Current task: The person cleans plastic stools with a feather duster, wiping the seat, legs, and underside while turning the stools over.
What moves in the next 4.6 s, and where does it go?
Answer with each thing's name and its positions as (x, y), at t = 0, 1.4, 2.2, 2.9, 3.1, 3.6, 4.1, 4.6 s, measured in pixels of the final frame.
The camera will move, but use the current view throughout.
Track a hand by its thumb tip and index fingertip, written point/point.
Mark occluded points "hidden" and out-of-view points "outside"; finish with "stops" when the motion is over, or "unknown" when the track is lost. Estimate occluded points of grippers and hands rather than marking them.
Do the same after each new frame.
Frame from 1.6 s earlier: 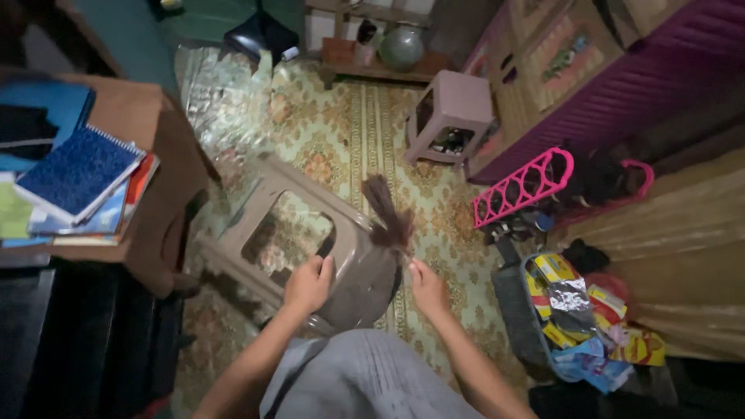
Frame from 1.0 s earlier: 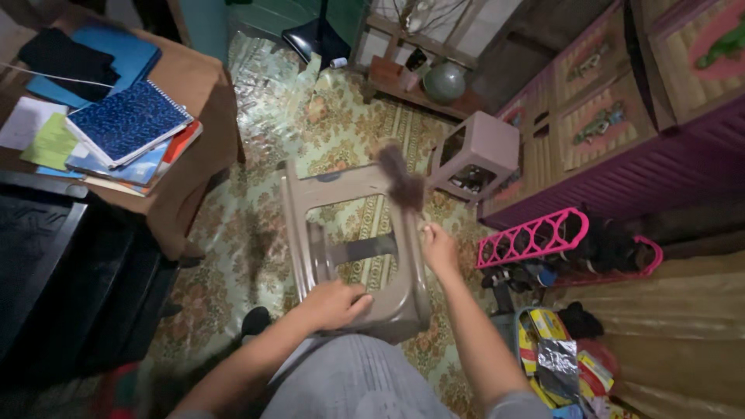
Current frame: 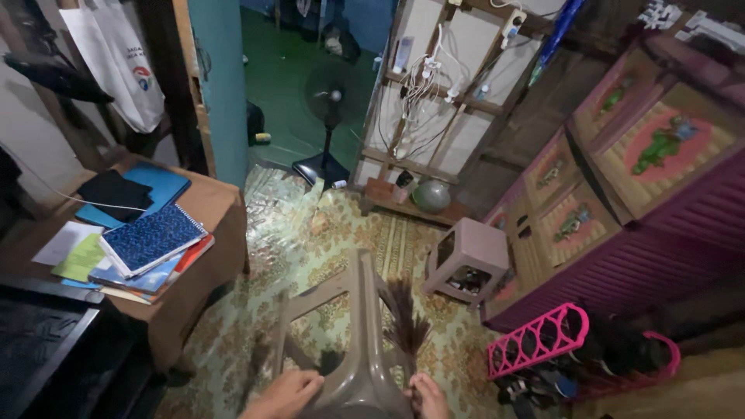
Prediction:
gray plastic stool: (349, 343) (336, 348) (326, 358) (342, 353) (337, 345) (330, 351) (331, 378) (342, 375)
brown feather duster: (407, 328) (357, 302) (386, 354) (361, 306) (352, 307) (375, 364) (398, 414) (408, 376)
left hand: (319, 380)/(313, 385) (332, 415)/(311, 415) outside outside outside (324, 374)/(309, 385) (301, 337)/(312, 346) (338, 375)/(318, 392)
right hand: (414, 369)/(409, 374) (386, 337)/(387, 332) (405, 408)/(406, 404) (377, 347)/(376, 342) (383, 348)/(382, 341) outside outside outside

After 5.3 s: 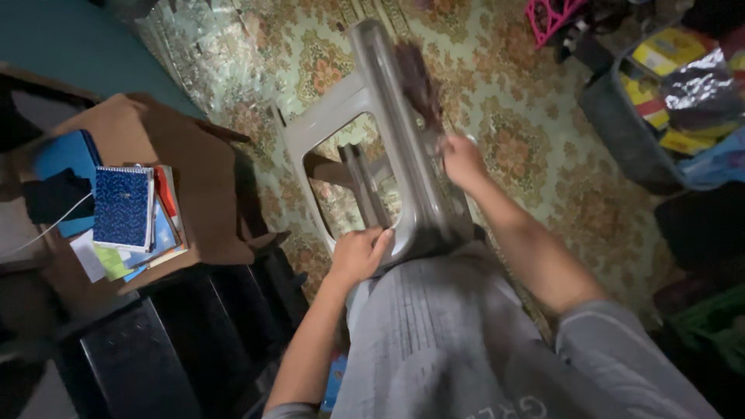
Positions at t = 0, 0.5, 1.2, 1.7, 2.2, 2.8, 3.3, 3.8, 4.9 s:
gray plastic stool: (372, 163) (359, 166) (389, 151) (355, 176) (315, 190) (306, 192) (388, 171) (447, 132) outside
brown feather duster: (421, 93) (403, 127) (372, 154) (341, 96) (370, 75) (411, 121) (472, 154) (462, 140) (535, 126)
left hand: (390, 233)/(380, 244) (350, 227)/(351, 234) (415, 212)/(406, 215) (414, 229)/(398, 239) (400, 221)/(387, 229) (351, 180)/(347, 192) (344, 135)/(349, 149) (407, 118)/(385, 131) outside
right hand: (444, 142)/(441, 151) (435, 178)/(432, 189) (416, 197)/(417, 204) (389, 122)/(388, 116) (420, 106)/(422, 104) (458, 163)/(457, 161) (496, 207)/(495, 201) (507, 178)/(502, 172) (546, 152)/(543, 160)

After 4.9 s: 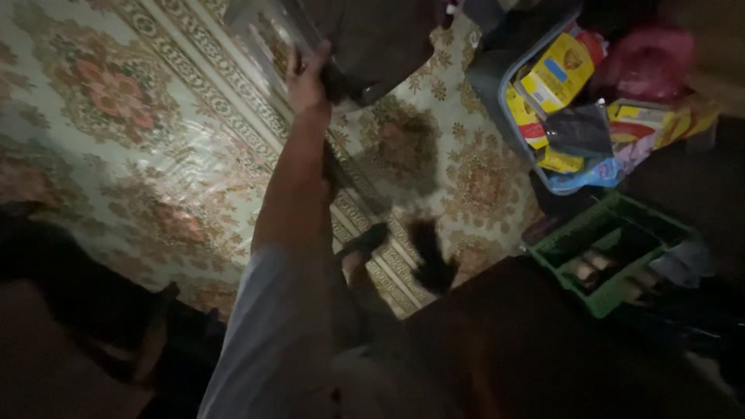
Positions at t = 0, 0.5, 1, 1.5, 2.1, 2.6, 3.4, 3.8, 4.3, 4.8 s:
gray plastic stool: (343, 41) (384, 29) (362, 79) stops
pink plastic stool: (212, 122) (212, 122) (212, 122) (212, 122) outside outside outside outside outside outside
brown feather duster: (430, 258) (438, 262) (435, 246) (463, 148) (474, 181) (467, 170) (302, 203) (242, 282) outside (252, 371)
left hand: (322, 50)/(298, 37) (347, 18)/(329, 1) (360, 100)/(358, 88) (296, 188)/(290, 186) outside outside (260, 302)/(177, 296) (328, 403)/(284, 386) outside outside
right hand: (447, 310)/(445, 309) (450, 317)/(447, 316) (453, 306)/(446, 303) (474, 228)/(472, 217) (473, 259)/(471, 250) (472, 262)/(466, 250) (421, 236)/(411, 210) (355, 265)/(341, 247) (212, 401)/(200, 385) (340, 370)/(333, 351)

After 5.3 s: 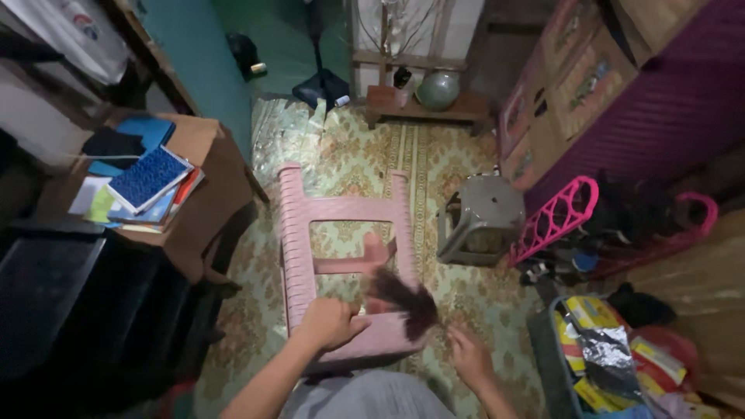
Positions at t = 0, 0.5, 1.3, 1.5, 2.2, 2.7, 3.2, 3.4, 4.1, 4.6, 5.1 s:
pink plastic stool: (352, 270) (358, 292) (303, 270) (310, 269) (294, 272) (285, 264) (310, 281) (290, 275) (299, 262) (307, 268) (319, 270)
brown feather duster: (410, 305) (344, 286) (383, 236) (288, 295) (354, 222) (353, 289) (363, 296) (350, 295) (362, 210) (394, 242) (376, 245)
left hand: (367, 325)/(347, 321) (362, 347)/(346, 332) (321, 327)/(302, 325) (330, 327)/(313, 315) (311, 320)/(298, 321) (293, 259)/(288, 278) (287, 252)/(296, 253) (298, 256)/(303, 274) (309, 308)/(299, 315) (311, 313)/(295, 320) (287, 301)/(271, 313)
right hand: (450, 335)/(449, 324) (395, 323)/(391, 313) (396, 285)/(398, 279) (352, 308)/(343, 295) (386, 260)/(387, 252) (381, 334)/(383, 326) (391, 346)/(393, 339) (384, 339)/(386, 330) (385, 252)/(387, 247) (389, 272)/(388, 281) (384, 290)/(378, 294)

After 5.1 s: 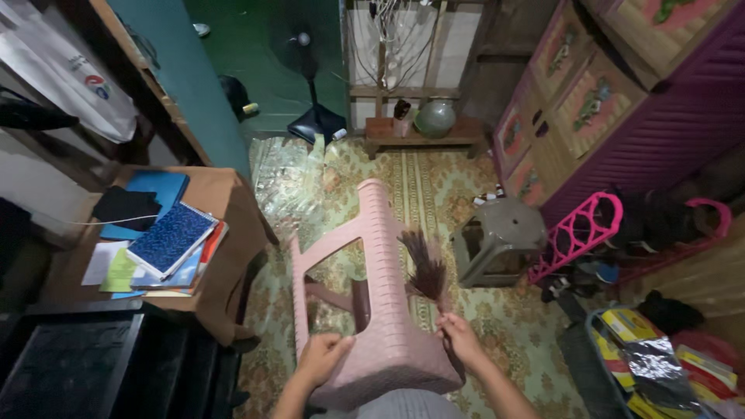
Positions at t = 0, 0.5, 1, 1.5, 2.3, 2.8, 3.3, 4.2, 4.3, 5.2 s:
pink plastic stool: (375, 305) (413, 306) (395, 311) (388, 317) (361, 307) (381, 308) (369, 310) (373, 316) stops
brown feather duster: (425, 271) (402, 277) (367, 300) (364, 250) (404, 268) (330, 285) (366, 239) (423, 277) (415, 310) (388, 248)
left hand: (350, 342)/(334, 356) (364, 316)/(358, 318) (407, 359)/(392, 369) (406, 366)/(384, 378) (391, 363)/(374, 373) (402, 369)/(382, 377) (394, 368)/(380, 375) (390, 365)/(375, 368) (389, 358)/(374, 362) (391, 369)/(374, 373)
right hand: (441, 317)/(435, 321) (422, 329)/(417, 334) (414, 317)/(414, 312) (409, 275)/(405, 270) (451, 298)/(451, 291) (381, 305)/(374, 297) (396, 275)/(394, 269) (448, 325)/(446, 327) (455, 354)/(453, 353) (416, 287)/(416, 290)

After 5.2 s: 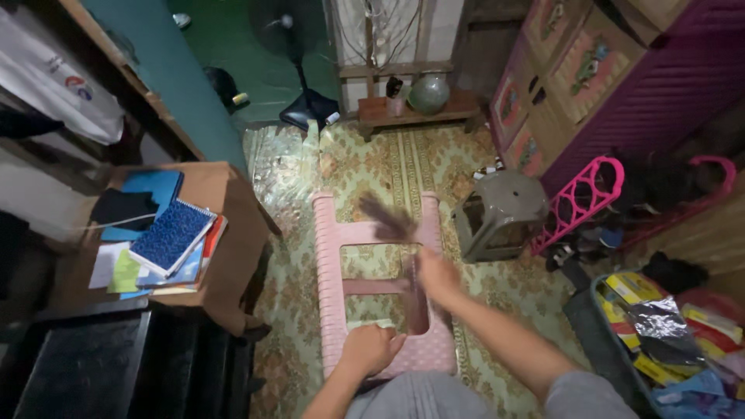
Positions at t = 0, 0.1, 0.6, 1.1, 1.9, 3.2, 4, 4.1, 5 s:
pink plastic stool: (384, 291) (384, 292) (383, 292) (382, 289) (343, 287) (348, 284) (386, 288) (386, 282) (400, 278)
brown feather duster: (393, 223) (352, 255) (397, 204) (383, 227) (403, 250) (428, 255) (421, 204) (435, 223) (410, 263)
left hand: (404, 340)/(388, 346) (405, 340)/(388, 345) (407, 341)/(390, 349) (406, 343)/(390, 347) (370, 320)/(360, 324) (353, 282)/(354, 298) (394, 336)/(390, 343) (390, 335)/(385, 344) (332, 316)/(324, 314)
right hand: (424, 260)/(424, 263) (401, 293)/(393, 280) (427, 232)/(425, 229) (412, 271)/(411, 268) (436, 289)/(436, 286) (458, 299)/(457, 291) (448, 242)/(446, 238) (450, 258)/(447, 258) (435, 314)/(431, 323)

